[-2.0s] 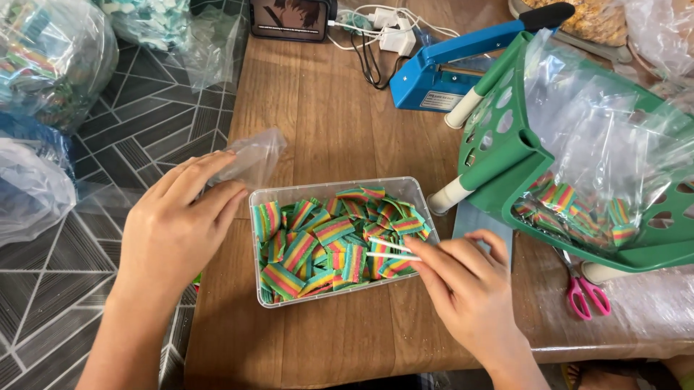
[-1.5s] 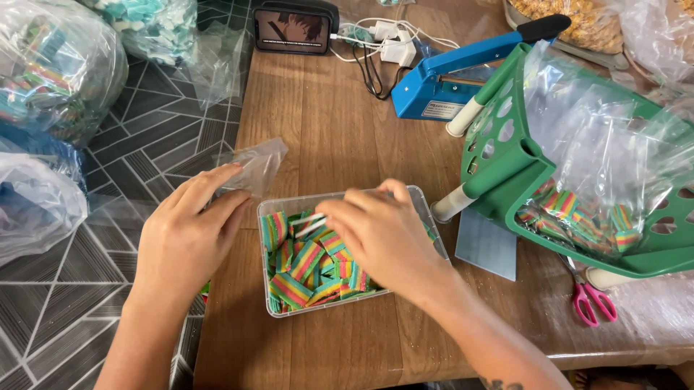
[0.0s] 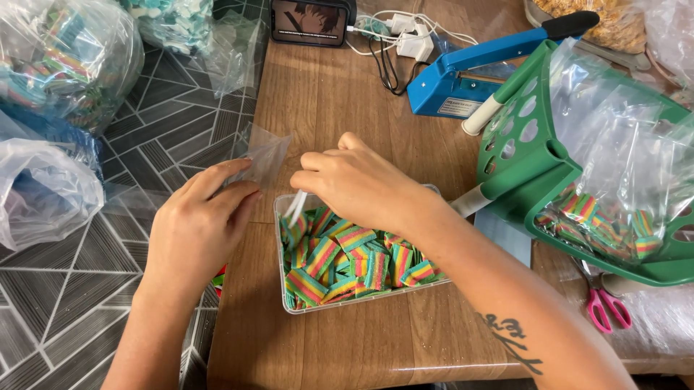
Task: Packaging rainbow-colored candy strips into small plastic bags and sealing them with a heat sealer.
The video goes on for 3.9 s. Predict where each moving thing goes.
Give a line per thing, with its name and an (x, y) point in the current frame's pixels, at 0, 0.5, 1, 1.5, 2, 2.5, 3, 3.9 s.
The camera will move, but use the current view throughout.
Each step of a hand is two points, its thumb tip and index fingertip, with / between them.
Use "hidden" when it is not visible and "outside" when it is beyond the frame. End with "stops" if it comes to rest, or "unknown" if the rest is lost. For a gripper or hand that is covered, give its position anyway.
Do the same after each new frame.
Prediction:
white plastic tweezers: (297, 206) (316, 218) (329, 204) (326, 177) (306, 228) (293, 226) (351, 170) (304, 214)
small clear plastic bag: (261, 160) (260, 159) (272, 161) (276, 168) (277, 174) (276, 175) (280, 179) (284, 179)
rainbow candy strip: (292, 230) (300, 235) (303, 214) (297, 181) (271, 176) (270, 175) (275, 178) (281, 174)
rainbow candy strip: hidden hidden hidden hidden (289, 222) (289, 220) (306, 189) (294, 181)
left hand: (252, 190)/(253, 191) (254, 191)/(254, 192) (273, 199)/(270, 200) (292, 209)/(290, 207) (271, 195)/(269, 197) (270, 195)/(268, 199) (289, 207)/(284, 206) (277, 201)/(275, 199)
right hand: (325, 176)/(320, 194) (344, 197)/(327, 203) (366, 175)/(350, 194) (347, 164)/(340, 165) (327, 211)/(325, 218) (314, 204)/(312, 212) (368, 163)/(361, 163) (323, 195)/(329, 209)

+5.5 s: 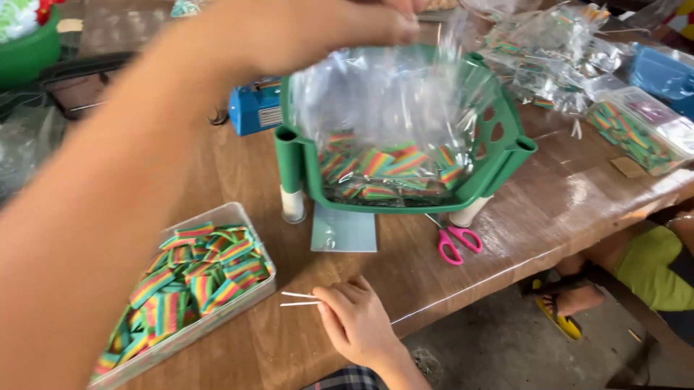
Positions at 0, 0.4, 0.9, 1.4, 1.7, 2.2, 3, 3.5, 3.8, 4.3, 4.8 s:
white plastic tweezers: (301, 299) (359, 299) (434, 299) (409, 284) (399, 291) (406, 256) (418, 191) (404, 228) (352, 213) (225, 251) (198, 253)
small clear plastic bag: (442, 92) (475, 121) (430, 128) (430, 128) (430, 128) (430, 128) (430, 128) hidden hidden hidden hidden
small clear plastic bag: hidden hidden hidden hidden hidden (354, 241) (372, 213) (350, 229) (178, 190) (1, 227) (36, 241)
spare clear plastic bags: hidden hidden hidden hidden hidden (356, 261) (345, 291) stops
left hand: (433, 41)/(431, 37) (497, 58)/(494, 63) (387, 238)/(389, 242) (335, 255)/(347, 261) (333, 244)/(348, 246) (355, 259)/(344, 247) (372, 205)/(372, 194) (323, 248)/(299, 244) (109, 198)/(117, 192) (12, 267)/(3, 272) (39, 285)/(42, 288)
right hand: (322, 302)/(315, 297) (340, 297)/(336, 305) (421, 300)/(407, 301) (401, 294)/(393, 299) (376, 292)/(389, 301) (416, 165)/(432, 144) (381, 195)/(407, 199) (379, 195)/(409, 213) (357, 213)/(353, 216) (238, 245)/(236, 240) (199, 242)/(204, 247)

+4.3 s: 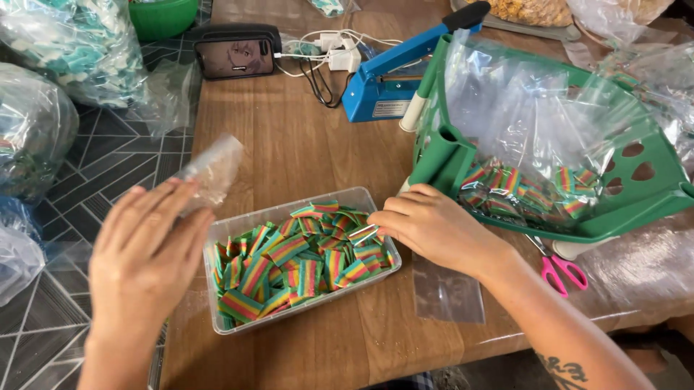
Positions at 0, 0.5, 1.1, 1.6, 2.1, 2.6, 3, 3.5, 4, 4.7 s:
white plastic tweezers: (364, 233) (340, 229) (317, 245) (311, 255) (313, 257) (337, 226) (364, 210) (380, 235) (366, 243) (320, 181)
small clear plastic bag: (211, 173) (218, 189) (231, 195) (231, 193) (233, 192) (232, 192) (238, 193) (279, 210) (276, 209) (284, 188)
clump of rainbow candy strips: (307, 277) (307, 277) (307, 277) (307, 277) (302, 276) (317, 235) (342, 221) (353, 246) (340, 253) (301, 183)
left hand: (212, 210)/(208, 213) (215, 229)/(217, 232) (229, 237)/(227, 236) (229, 236)/(228, 236) (228, 236)/(230, 235) (229, 234)/(230, 233) (235, 235)/(236, 234) (268, 248)/(270, 244) (266, 252)/(275, 245) (283, 228)/(278, 226)
right hand: (378, 231)/(375, 225) (349, 220)/(342, 224) (327, 234)/(326, 238) (318, 241)/(321, 251) (321, 245)/(327, 259) (351, 217)/(343, 221) (372, 203)/(364, 205) (404, 223)/(390, 220) (399, 219)/(376, 231) (341, 169)/(333, 174)

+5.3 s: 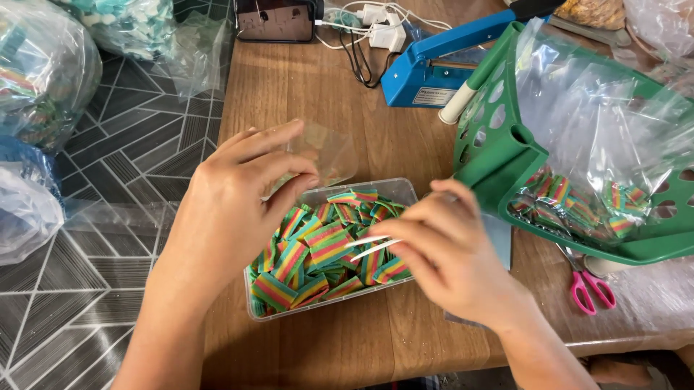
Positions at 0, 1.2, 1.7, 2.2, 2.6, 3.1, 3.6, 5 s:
white plastic tweezers: (372, 245) (338, 252) (346, 245) (337, 263) (376, 164) (512, 277) (529, 290) (483, 316)
small clear plastic bag: (320, 155) (323, 161) (323, 160) (322, 160) (335, 161) (435, 144) outside outside
clump of rainbow candy strips: (307, 155) hidden hidden hidden hidden (426, 180) hidden hidden
rainbow candy strip: hidden (321, 275) (321, 275) (323, 280) (342, 171) hidden hidden hidden
left hand: (310, 177)/(310, 174) (313, 187)/(311, 183) (314, 187)/(311, 188) (315, 189)/(311, 193) (325, 195)/(325, 199) (438, 98)/(440, 94) outside (523, 235)/(543, 217)
right hand: (394, 234)/(378, 224) (367, 227)/(345, 243) (371, 225)/(347, 233) (354, 246)/(337, 252) (403, 166)/(390, 158) (527, 285)/(523, 270) (542, 302)/(534, 286) (503, 319)/(488, 311)

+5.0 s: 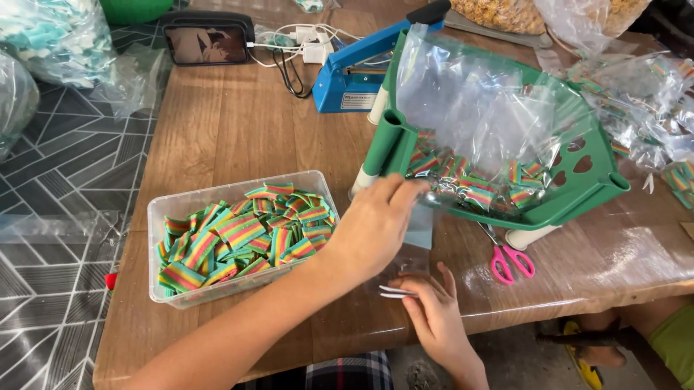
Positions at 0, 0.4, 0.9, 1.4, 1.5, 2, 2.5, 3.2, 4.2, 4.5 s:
white plastic tweezers: (396, 292) (421, 321) (415, 388) (381, 230) (356, 234) (311, 214) (299, 222) (295, 211) (288, 162) (287, 219)
small clear plastic bag: (410, 244) (422, 285) (387, 371) (236, 147) (174, 90) (245, 158) (248, 161) (244, 162) (252, 157) (228, 148)
rainbow candy strip: hidden hidden hidden hidden (283, 249) (283, 249) (278, 246) (272, 215) (224, 159) (199, 156)
left hand: (406, 208)/(420, 191) (420, 267)/(416, 262) (366, 379)/(350, 376) (163, 143)/(164, 142) (140, 110)/(128, 115) (234, 179)/(235, 184) (240, 182)/(243, 187) (239, 189)/(241, 191) (244, 187)/(244, 181) (224, 175)/(223, 171)
right hand: (412, 293)/(400, 287) (437, 317)/(425, 301) (425, 386)/(408, 371) (388, 241)/(385, 229) (364, 241)/(362, 230) (320, 201)/(314, 211) (301, 204)/(300, 221) (312, 201)/(304, 200) (305, 163)/(300, 150) (303, 221)/(295, 206)

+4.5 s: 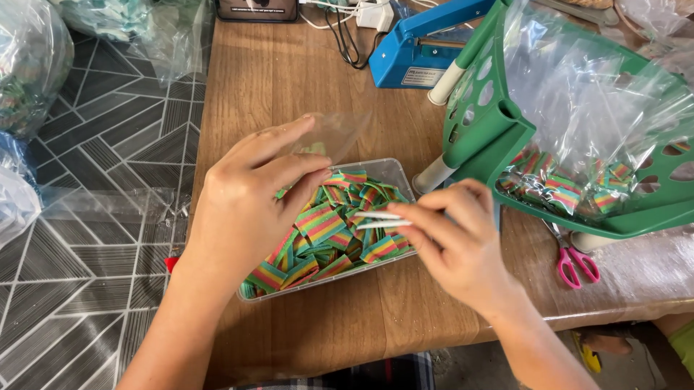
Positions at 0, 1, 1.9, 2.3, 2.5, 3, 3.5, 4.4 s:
white plastic tweezers: (383, 220) (346, 219) (357, 202) (420, 138) (380, 143) (388, 126) (309, 250) (294, 239)
small clear plastic bag: (331, 136) (333, 140) (335, 140) (337, 152) (330, 152) (333, 148) (318, 138) (318, 140)
rainbow candy strip: hidden (314, 221) (328, 214) (375, 153) (346, 147) (335, 153) hidden hidden
left hand: (323, 168)/(324, 164) (321, 167)/(322, 163) (323, 171)/(325, 166) (339, 186)/(348, 176) (342, 186)/(343, 182) (330, 181)/(334, 176) (305, 162)/(308, 160) (307, 163)/(309, 162)
right hand: (400, 224)/(394, 207) (368, 213)/(359, 217) (374, 194)/(368, 195) (445, 131)/(437, 130) (394, 141)/(393, 132) (405, 135)/(405, 120) (333, 243)/(321, 240) (317, 234)/(298, 231)

